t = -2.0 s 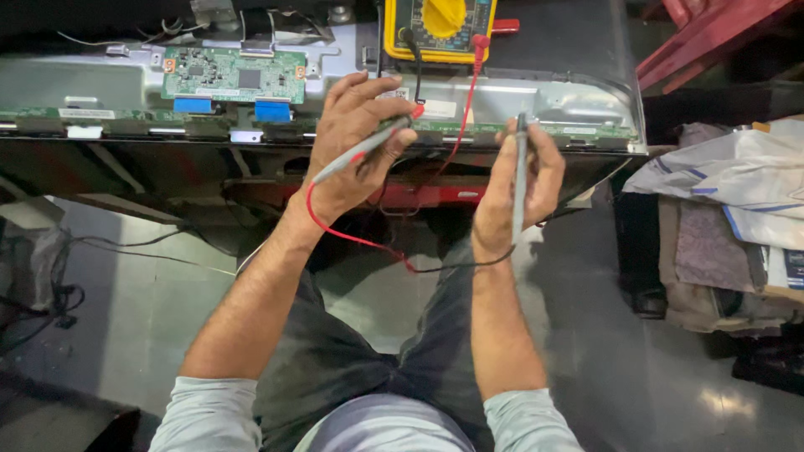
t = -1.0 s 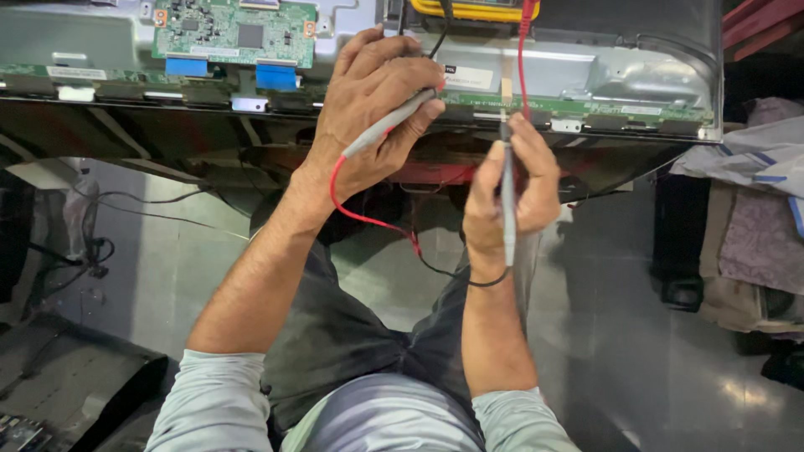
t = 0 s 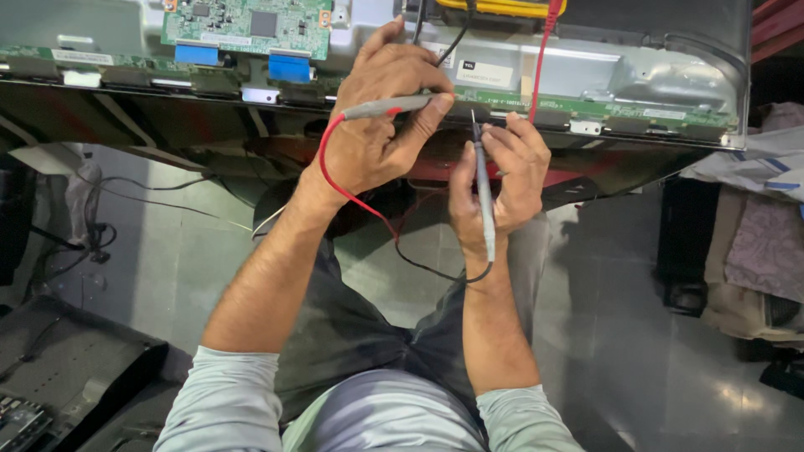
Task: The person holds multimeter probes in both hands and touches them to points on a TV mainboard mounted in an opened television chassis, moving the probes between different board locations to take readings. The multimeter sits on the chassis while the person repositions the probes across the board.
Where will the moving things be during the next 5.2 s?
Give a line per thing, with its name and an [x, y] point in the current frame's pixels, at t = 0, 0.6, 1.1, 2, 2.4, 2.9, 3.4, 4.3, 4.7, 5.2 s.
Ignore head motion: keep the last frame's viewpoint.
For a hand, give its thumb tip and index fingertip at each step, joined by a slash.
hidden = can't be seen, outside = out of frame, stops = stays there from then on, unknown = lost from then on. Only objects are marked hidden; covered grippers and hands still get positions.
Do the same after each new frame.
grey multimeter probe with red lead: [393, 105] [399, 110] [402, 111] [412, 101] [411, 96] [407, 93] [402, 95] stops
grey multimeter probe with black lead: [484, 190] [471, 183] [470, 181] stops
right hand: [472, 142]/[487, 136] [458, 137]/[472, 130] [459, 136]/[472, 128] stops

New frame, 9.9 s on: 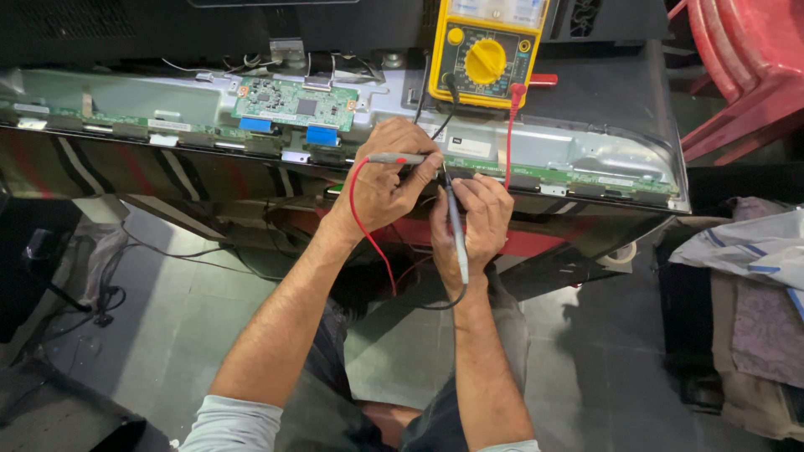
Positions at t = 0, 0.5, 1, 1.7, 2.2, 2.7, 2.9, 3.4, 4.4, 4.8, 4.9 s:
grey multimeter probe with red lead: [401, 158] [401, 159] [401, 158] [402, 163] [418, 156] stops
grey multimeter probe with black lead: [456, 229] [457, 227] [458, 226] [478, 229] stops
left hand: [439, 160]/[430, 156] [439, 158]/[429, 155] [441, 157]/[430, 155] [446, 158]/[439, 151] [459, 160]/[451, 157] stops
right hand: [444, 190]/[455, 182] [444, 189]/[455, 182] [445, 190]/[455, 181] [466, 189]/[479, 184] stops

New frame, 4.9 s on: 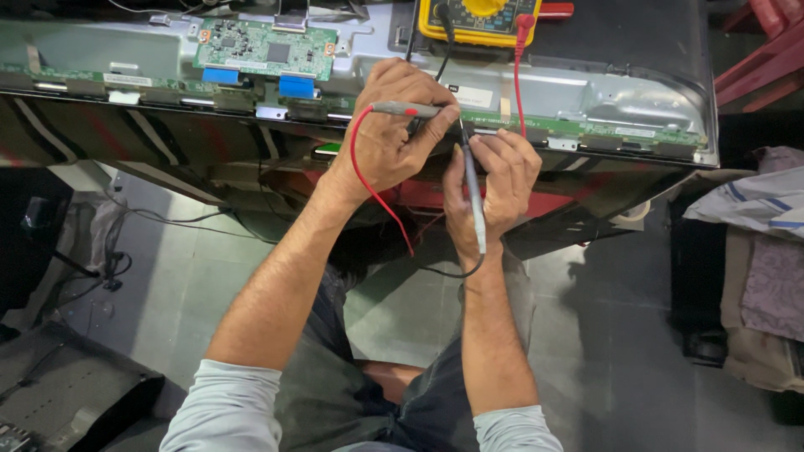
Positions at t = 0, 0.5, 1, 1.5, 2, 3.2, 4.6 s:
grey multimeter probe with red lead: [411, 110] [410, 110] [410, 111] [409, 111] [406, 112] [462, 123] [459, 124]
grey multimeter probe with black lead: [474, 192] [474, 192] [473, 190] [473, 191] [470, 191] [511, 203] [509, 199]
left hand: [456, 113]/[445, 111] [456, 113]/[444, 114] [456, 114]/[442, 113] [457, 113]/[443, 114] [453, 112]/[442, 111] [507, 125]/[501, 110] [506, 134]/[497, 117]
right hand: [460, 150]/[472, 141] [459, 150]/[472, 141] [460, 151]/[472, 141] [459, 151]/[473, 141] [458, 149]/[471, 141] [505, 159]/[520, 157] [499, 155]/[517, 148]

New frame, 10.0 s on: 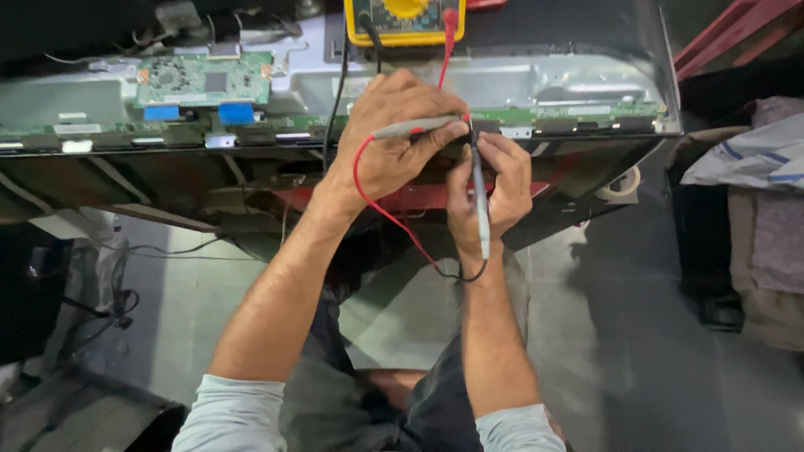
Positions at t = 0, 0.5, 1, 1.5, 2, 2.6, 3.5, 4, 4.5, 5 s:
grey multimeter probe with red lead: [417, 126] [420, 124] [419, 123] [424, 122] [423, 124] [429, 107] [428, 103] [430, 104] [437, 106] [438, 107]
grey multimeter probe with black lead: [480, 195] [483, 195] [483, 193] [484, 193] [483, 194] [499, 195] stops
left hand: [466, 132]/[457, 115] [468, 133]/[459, 112] [469, 132]/[459, 111] [469, 132]/[459, 121] [469, 132]/[461, 116] [475, 123]/[468, 113] [479, 117]/[470, 109] [482, 118]/[470, 112] stops
right hand: [468, 149]/[482, 141] [469, 149]/[484, 141] [470, 150]/[485, 139] [472, 148]/[487, 138] [471, 150]/[486, 139] [488, 150]/[501, 141] stops

